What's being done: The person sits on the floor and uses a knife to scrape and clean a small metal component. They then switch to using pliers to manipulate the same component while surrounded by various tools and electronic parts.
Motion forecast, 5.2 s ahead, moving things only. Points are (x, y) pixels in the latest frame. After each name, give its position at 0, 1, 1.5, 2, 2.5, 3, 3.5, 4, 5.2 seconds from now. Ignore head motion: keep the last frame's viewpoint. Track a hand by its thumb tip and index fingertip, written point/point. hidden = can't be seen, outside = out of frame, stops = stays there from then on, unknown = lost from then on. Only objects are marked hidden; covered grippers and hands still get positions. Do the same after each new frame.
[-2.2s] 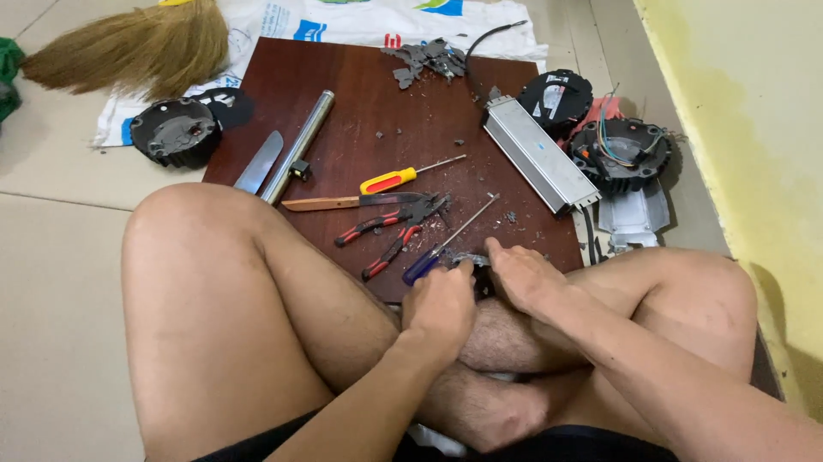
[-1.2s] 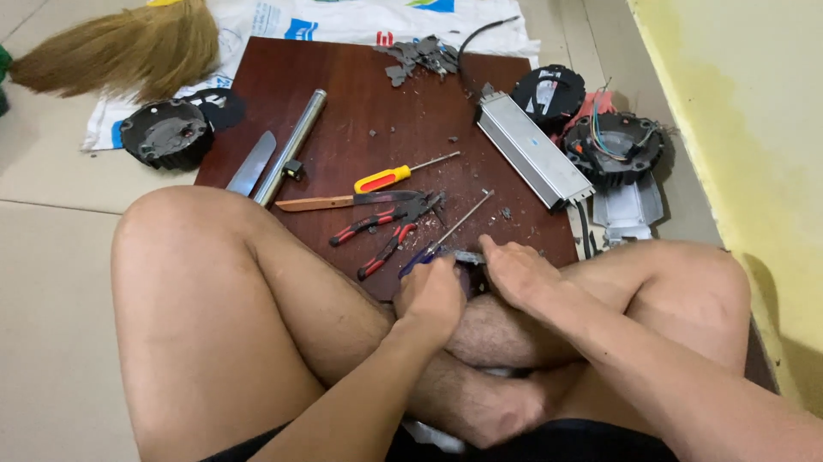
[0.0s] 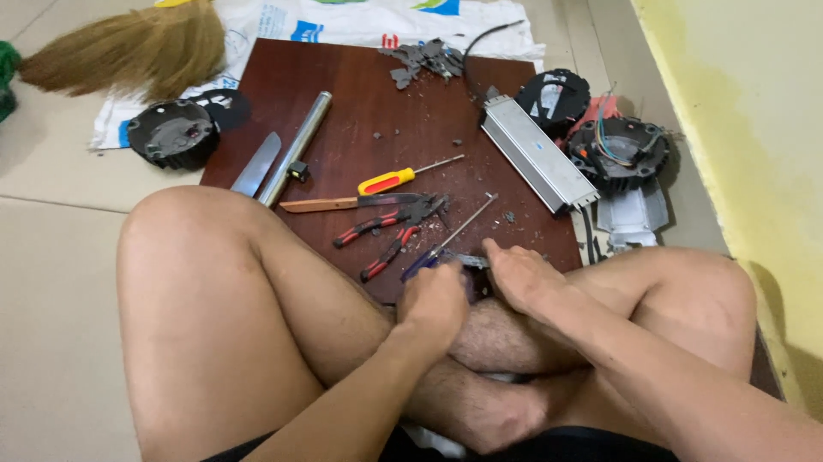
small gray metal component: (472, 262) (472, 261) (474, 263) (474, 262) (488, 234) (489, 236) (475, 251) stops
wooden-handled knife: (352, 203) (352, 203) (352, 203) (352, 203) (352, 203) (379, 193) (417, 208) (368, 248) (371, 246)
left hand: (458, 279)/(462, 282) (466, 279)/(471, 278) (459, 287)/(461, 288) (448, 284)/(450, 288) (369, 215)/(369, 214) (347, 204)/(339, 198) (423, 228)/(404, 219) (440, 238)/(431, 242) (459, 235)/(426, 241)
right hand: (505, 266)/(495, 257) (504, 268)/(496, 257) (501, 270)/(496, 262) (498, 266)/(498, 263) (501, 253)/(508, 250) (505, 251)/(506, 248) (500, 265)/(495, 266) (510, 268)/(497, 271) (505, 271)/(494, 274)

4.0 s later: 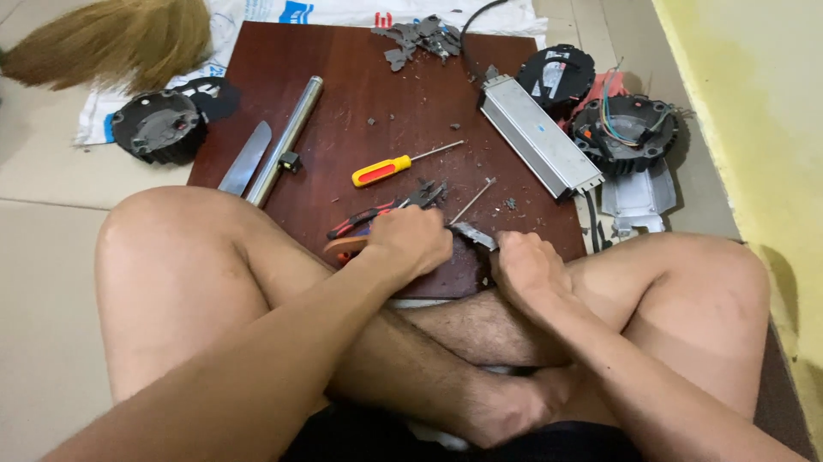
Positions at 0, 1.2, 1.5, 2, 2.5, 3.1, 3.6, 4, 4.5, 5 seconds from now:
left hand: (438, 228)/(429, 232) (458, 225)/(424, 231) (448, 227)/(420, 233) (447, 230)/(427, 237) (447, 221)/(429, 232) (449, 213)/(430, 229) (435, 207)/(428, 210) (447, 222)/(436, 229) (450, 226)/(426, 233) (463, 235)/(442, 241)
right hand: (511, 257)/(498, 260) (506, 261)/(495, 263) (506, 263)/(496, 266) (505, 264)/(497, 266) (471, 248)/(482, 271) (476, 232)/(480, 249) (477, 243)/(478, 263) (499, 262)/(488, 258) (498, 265)/(488, 264) (507, 261)/(496, 265)

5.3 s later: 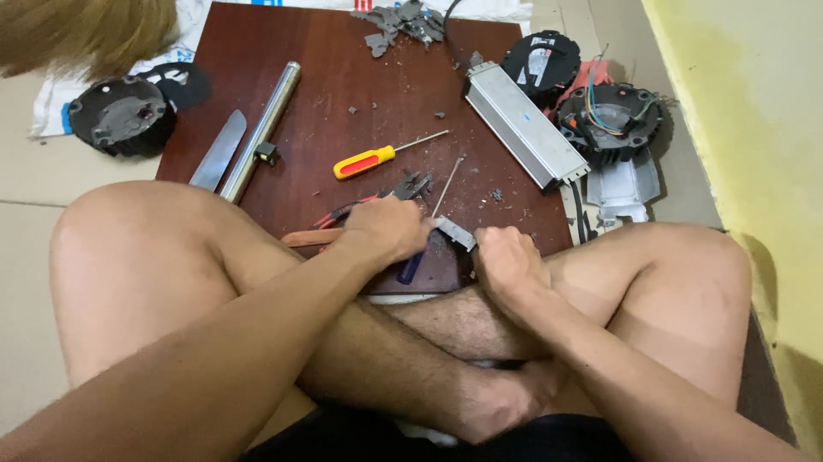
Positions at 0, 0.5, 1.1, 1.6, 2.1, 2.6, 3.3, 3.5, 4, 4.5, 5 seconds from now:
left hand: (429, 220)/(410, 226) (441, 232)/(421, 238) (419, 218)/(405, 222) (418, 213)/(410, 218) (424, 212)/(407, 220) (440, 215)/(416, 219) (427, 211)/(405, 218) (429, 216)/(412, 224) (435, 224)/(412, 225) (431, 224)/(406, 226) (428, 221)/(408, 225)

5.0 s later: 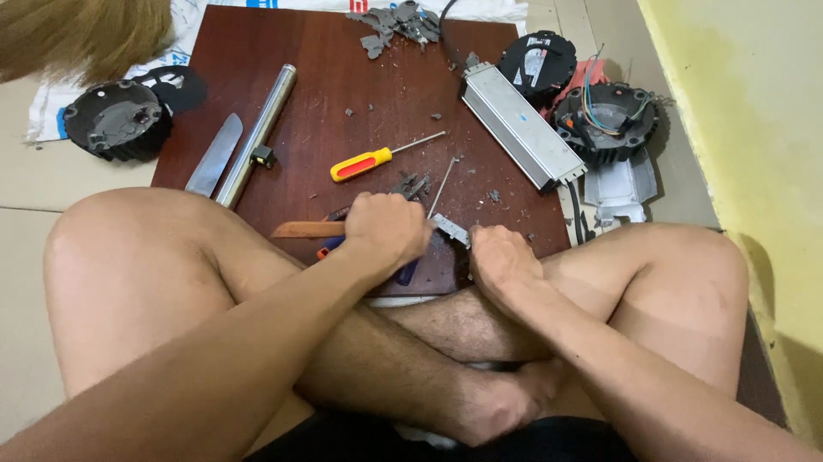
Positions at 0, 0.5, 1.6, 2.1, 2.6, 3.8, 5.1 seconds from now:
left hand: (427, 223)/(407, 227) (436, 227)/(415, 230) (449, 232)/(418, 232) (430, 224)/(403, 224) (437, 222)/(408, 225) (446, 229)/(420, 232) (431, 224)/(412, 230)

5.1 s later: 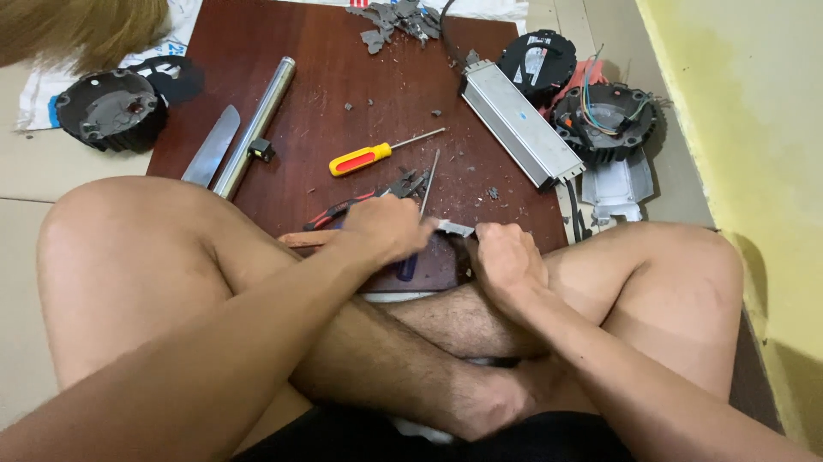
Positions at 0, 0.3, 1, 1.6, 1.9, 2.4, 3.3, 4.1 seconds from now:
small gray metal component: (457, 230) (455, 231) (483, 216) (450, 231) (448, 236) (451, 237) stops
wooden-handled knife: (329, 237) (332, 230) (337, 214) (289, 193) (309, 230) (329, 219) (331, 202) (338, 187)
red and black pliers: (360, 201) (360, 201) (413, 179) (334, 153) (316, 175) stops
dark blue screwdriver: (410, 258) (410, 258) (430, 178) (353, 145) (336, 182) stops
yellow and red screwdriver: (375, 153) (375, 153) (375, 153) (331, 125) stops
left hand: (431, 220)/(412, 226) (429, 218)/(404, 222) (415, 222)/(410, 209) (385, 184)/(366, 193) (406, 223)/(409, 221) (414, 230)/(418, 230) (414, 236)/(412, 235) (410, 236)/(404, 233)
right hand: (486, 253)/(475, 258) (485, 249)/(480, 256) (509, 236)/(507, 239) (459, 269)/(470, 247) (459, 244)/(466, 244) stops

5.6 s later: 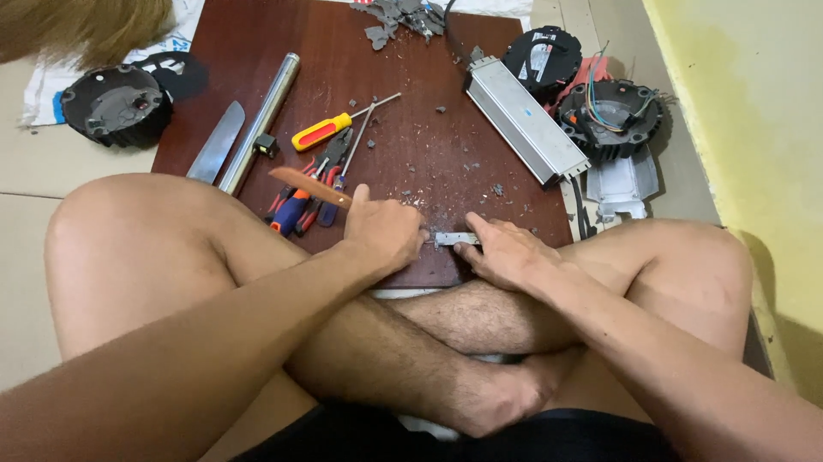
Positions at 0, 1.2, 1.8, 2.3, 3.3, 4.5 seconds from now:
small gray metal component: (457, 239) (456, 239) (456, 240) (456, 239) (457, 216) (461, 241)
wooden-handled knife: (337, 198) (333, 220) (343, 194) (337, 201) (333, 205) (333, 286)
left hand: (422, 236)/(412, 240) (419, 234)/(407, 237) (423, 238)/(410, 238) (424, 235)/(409, 236) (433, 186)/(418, 185) (448, 220)/(445, 224)
right hand: (460, 246)/(470, 240) (458, 250)/(466, 240) (460, 249)/(468, 241) (459, 247)/(469, 242) (464, 230)/(455, 203) (466, 227)/(468, 226)

